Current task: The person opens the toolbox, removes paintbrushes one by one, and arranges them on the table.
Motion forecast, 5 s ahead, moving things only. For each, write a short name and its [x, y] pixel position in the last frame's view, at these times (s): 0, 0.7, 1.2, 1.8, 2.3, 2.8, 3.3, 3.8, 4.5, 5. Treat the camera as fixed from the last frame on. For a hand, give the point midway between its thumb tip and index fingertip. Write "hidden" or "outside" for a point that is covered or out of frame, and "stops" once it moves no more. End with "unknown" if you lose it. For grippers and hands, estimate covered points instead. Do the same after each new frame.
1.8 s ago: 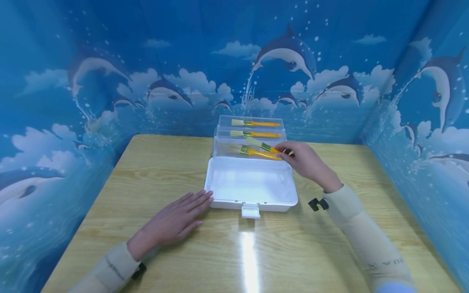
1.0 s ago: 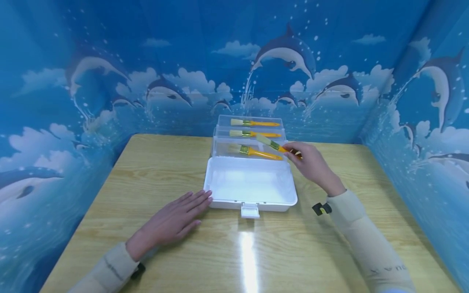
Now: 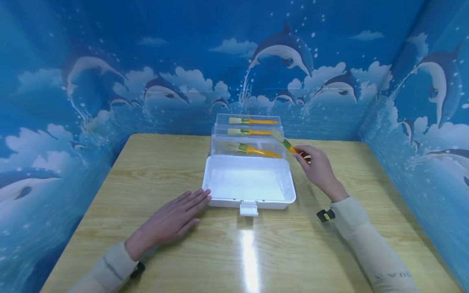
orange-handled paintbrush: [292, 149] [296, 152] [300, 154] [304, 158] [305, 163] [305, 166] [304, 169] [303, 171] [300, 171] [299, 171]
right hand: [293, 151] [298, 155] [302, 157] [304, 161] [305, 164] [306, 167] [305, 170] [303, 173] [300, 174] [299, 176]

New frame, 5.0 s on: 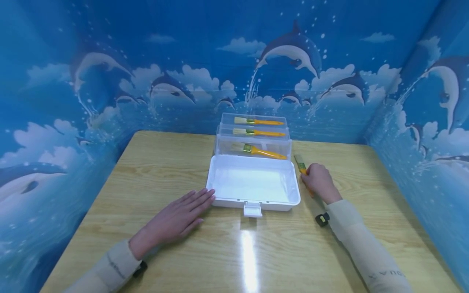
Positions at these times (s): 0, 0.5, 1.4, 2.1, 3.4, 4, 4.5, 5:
right hand: [304, 178] [304, 177] [307, 176] [303, 179] [264, 160] [256, 158] stops

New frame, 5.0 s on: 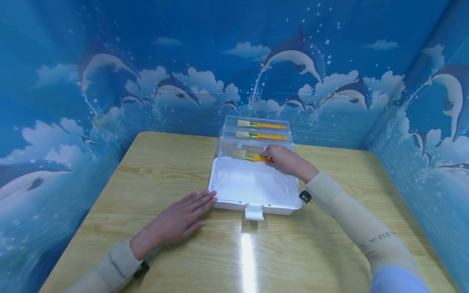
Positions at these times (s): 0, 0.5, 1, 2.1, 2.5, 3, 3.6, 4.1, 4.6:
wide orange-handled paintbrush: [259, 158] [260, 158] [260, 157] [258, 156] [260, 154] [265, 153] [269, 153] [277, 152] [282, 154]
right hand: [262, 162] [263, 161] [261, 160] [259, 159] [263, 157] [267, 156] [272, 156] [280, 155] [285, 156]

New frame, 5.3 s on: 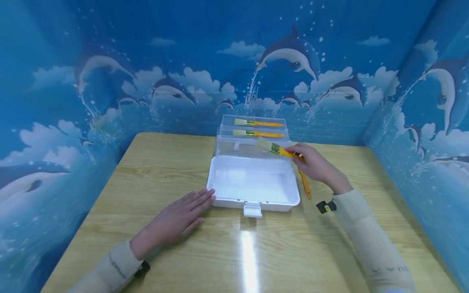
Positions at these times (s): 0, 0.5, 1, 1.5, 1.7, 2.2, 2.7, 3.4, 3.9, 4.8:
wide orange-handled paintbrush: [284, 152] [289, 154] [293, 159] [299, 159] [301, 159] [307, 161] [311, 164] [316, 168] [321, 167] [322, 169]
right hand: [287, 155] [292, 157] [295, 161] [302, 162] [304, 162] [309, 164] [313, 167] [320, 172] [323, 171] [324, 173]

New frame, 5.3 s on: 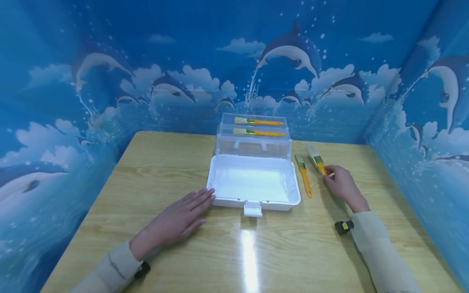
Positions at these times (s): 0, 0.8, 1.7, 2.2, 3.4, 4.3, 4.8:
wide orange-handled paintbrush: [322, 168] [318, 172] [313, 172] [312, 172] [314, 182] stops
right hand: [323, 171] [321, 176] [318, 177] [316, 181] [319, 171] [303, 164] [293, 160]

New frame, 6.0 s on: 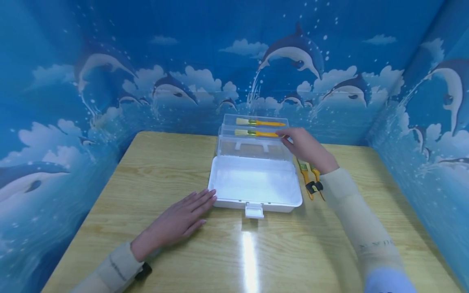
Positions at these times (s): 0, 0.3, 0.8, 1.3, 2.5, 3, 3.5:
right hand: [277, 139] [272, 137] [265, 136] [261, 137] stops

